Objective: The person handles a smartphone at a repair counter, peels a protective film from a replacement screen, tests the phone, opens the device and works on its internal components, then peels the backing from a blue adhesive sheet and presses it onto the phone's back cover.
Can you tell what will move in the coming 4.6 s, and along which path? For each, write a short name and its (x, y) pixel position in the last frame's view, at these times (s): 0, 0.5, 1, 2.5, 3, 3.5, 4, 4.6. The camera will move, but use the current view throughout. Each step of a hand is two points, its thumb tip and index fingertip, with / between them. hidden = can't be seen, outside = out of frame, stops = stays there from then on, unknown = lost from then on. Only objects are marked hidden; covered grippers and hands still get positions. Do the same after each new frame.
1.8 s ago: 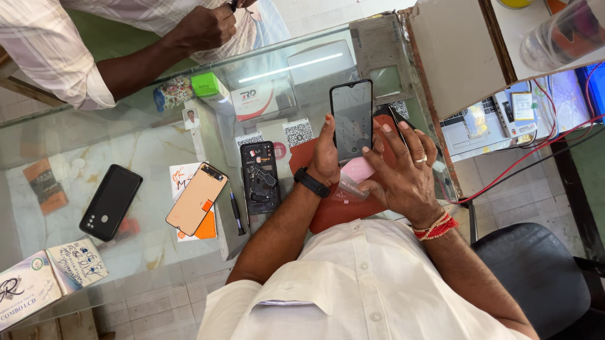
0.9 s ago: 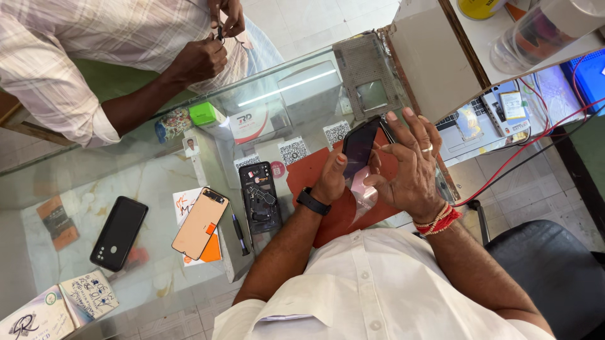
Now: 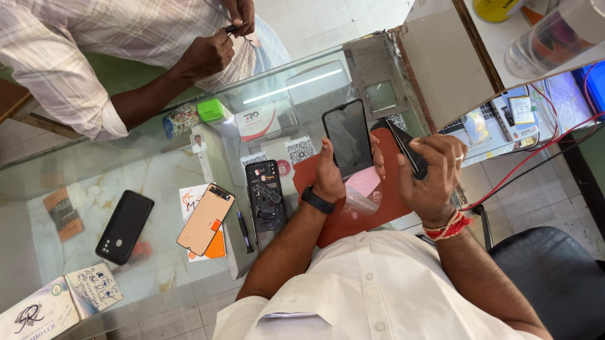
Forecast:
clear printed protective film: (362, 193) (361, 179) (361, 182) (357, 188) (359, 190) stops
left hand: (319, 140)/(374, 142) (310, 133)/(368, 137) (317, 128)/(371, 136) (315, 127)/(368, 135) (315, 128)/(370, 136) (310, 132)/(372, 139) (313, 133)/(377, 142) (315, 133)/(378, 143)
right hand: (399, 151)/(413, 146) (389, 169)/(397, 146) (373, 179)/(388, 174) (358, 190)/(365, 181) (356, 196)/(366, 185) (358, 195)/(366, 185) (356, 193)/(369, 175) (352, 208)/(365, 178)

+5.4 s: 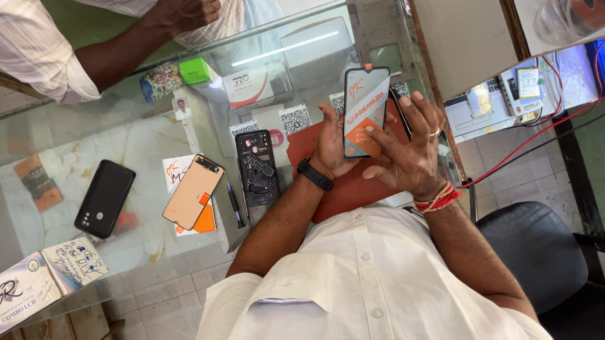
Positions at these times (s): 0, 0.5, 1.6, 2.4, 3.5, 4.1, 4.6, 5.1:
opened smartphone body: (365, 113) (362, 112) (376, 131) (392, 143) (350, 110) (353, 111) (349, 110) (344, 110)
replacement screen with blue backing: (365, 113) (362, 112) (376, 131) (392, 143) (350, 110) (353, 111) (349, 110) (344, 110)
clear printed protective film: (365, 114) (362, 113) (376, 132) (391, 145) (352, 110) (354, 112) (351, 110) (346, 109)
left hand: (316, 104)/(383, 101) (311, 106)/(381, 103) (326, 117)/(396, 123) (367, 134)/(406, 151) (317, 101)/(371, 104) (323, 108)/(375, 106) (326, 105)/(370, 107) (319, 105)/(364, 103)
right hand: (362, 175)/(368, 129) (371, 175)/(384, 130) (405, 114)/(405, 89) (408, 130)/(408, 114) (372, 145)/(382, 134) (373, 138)/(378, 137) (365, 146)/(378, 132) (357, 144)/(369, 134)

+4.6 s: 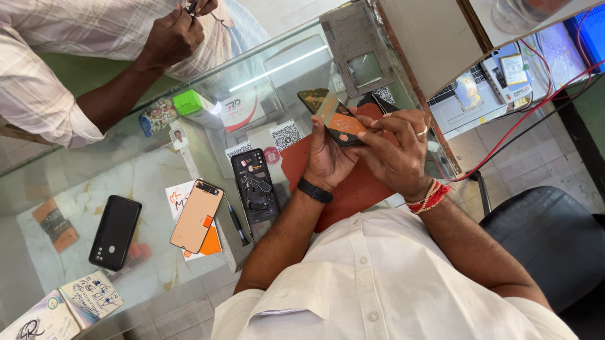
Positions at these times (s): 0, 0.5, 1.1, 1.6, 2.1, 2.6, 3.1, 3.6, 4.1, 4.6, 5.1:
opened smartphone body: (333, 118) (328, 119) (334, 119) (334, 122) (336, 122) (324, 117) (326, 126) (326, 127) (320, 117) (325, 118) (319, 116)
replacement screen with blue backing: (333, 118) (328, 119) (334, 119) (334, 122) (336, 122) (324, 117) (326, 126) (326, 127) (320, 117) (325, 118) (319, 116)
clear printed protective film: (335, 118) (330, 118) (335, 118) (335, 122) (337, 121) (326, 116) (326, 124) (326, 126) (320, 116) (326, 117) (320, 115)
left hand: (311, 116)/(354, 113) (305, 117)/(348, 110) (310, 118)/(353, 114) (311, 117)/(347, 112) (311, 117)/(350, 114) (316, 121)/(343, 101) (296, 140)/(360, 105) (299, 141)/(363, 109) (309, 133)/(346, 97) (298, 129)/(356, 103) (296, 127)/(349, 97)
right hand: (353, 150)/(362, 136) (345, 150)/(354, 138) (348, 146)/(354, 139) (348, 143)/(366, 122) (349, 141)/(368, 122) (342, 169)/(367, 127) (345, 180)/(369, 132) (340, 184)/(359, 140) (330, 179)/(346, 146) (342, 168)/(357, 147) (334, 188)/(340, 158)

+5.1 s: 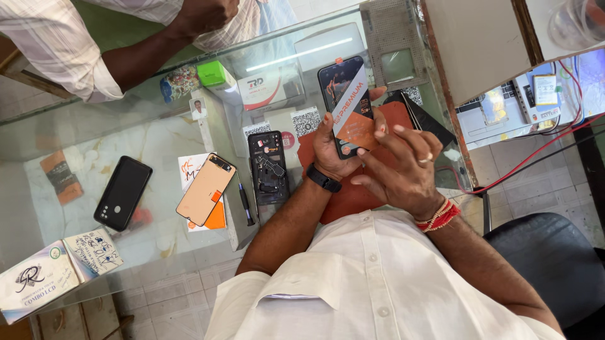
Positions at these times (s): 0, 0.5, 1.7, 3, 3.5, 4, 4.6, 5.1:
opened smartphone body: (348, 108) (366, 105) (377, 133) (378, 138) (374, 144) (374, 144) (363, 122) (360, 123)
replacement screen with blue backing: (348, 108) (362, 105) hidden hidden hidden hidden hidden hidden
left hand: (323, 115)/(380, 93) (381, 122)/(362, 92) (351, 115)/(403, 117) (362, 115)/(391, 111) (359, 122)/(386, 118) (358, 124)/(385, 116) (329, 102)/(390, 103) (326, 105)/(382, 104)
right hand: (350, 183)/(361, 153) (372, 148)/(381, 131) (407, 141)/(412, 135) (392, 131)/(395, 128) (389, 136)/(398, 132) (393, 138)/(400, 133) (395, 153)/(393, 148) (375, 156)/(377, 151)

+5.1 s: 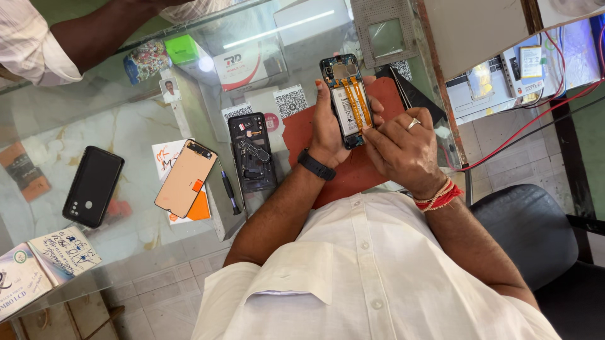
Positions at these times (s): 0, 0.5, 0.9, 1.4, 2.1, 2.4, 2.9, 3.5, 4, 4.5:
opened smartphone body: (348, 101) (347, 102) (340, 106) (337, 105) (340, 107) (349, 112) (361, 136) (328, 142) (355, 132) (342, 137)
left hand: (311, 82)/(370, 80) (314, 83)/(369, 81) (312, 87)/(360, 85) (307, 94)/(336, 70) (307, 94)/(359, 80) (314, 98)/(368, 85) (317, 124)/(386, 106) (293, 138)/(344, 108) (325, 135)/(358, 101) (332, 143)/(342, 116)
right hand: (365, 136)/(367, 131) (363, 137)/(363, 131) (373, 146)/(372, 135) (367, 142)/(374, 137) (368, 143)/(372, 140) (367, 151)/(370, 149) (391, 179)/(396, 175) (348, 182)/(360, 156) (389, 149)/(389, 140) (353, 189)/(349, 142)

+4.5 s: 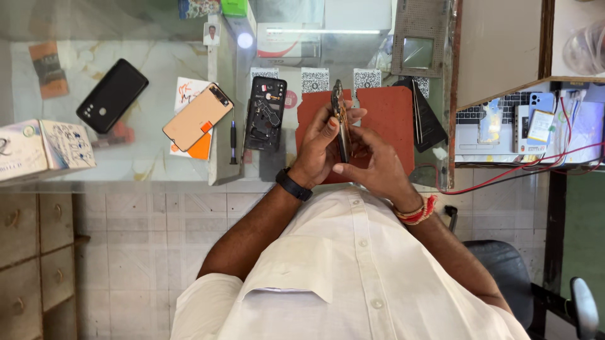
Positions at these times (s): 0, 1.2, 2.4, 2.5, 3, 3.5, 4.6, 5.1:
opened smartphone body: (341, 121) (314, 121) (311, 119) (310, 118) (311, 118) (311, 118) (322, 125) (318, 121)
left hand: (330, 120)/(347, 103) (303, 118)/(324, 104) (289, 105)/(322, 100) (289, 106)/(321, 98) (291, 106)/(324, 99) (292, 110)/(322, 96) (298, 122)/(318, 96) (287, 113)/(321, 103)
right hand: (335, 169)/(347, 129) (313, 167)/(336, 130) (338, 154)/(333, 144) (337, 155)/(333, 143) (334, 159)/(337, 148) (319, 163)/(343, 128) (324, 165)/(352, 130) (313, 163)/(345, 127)

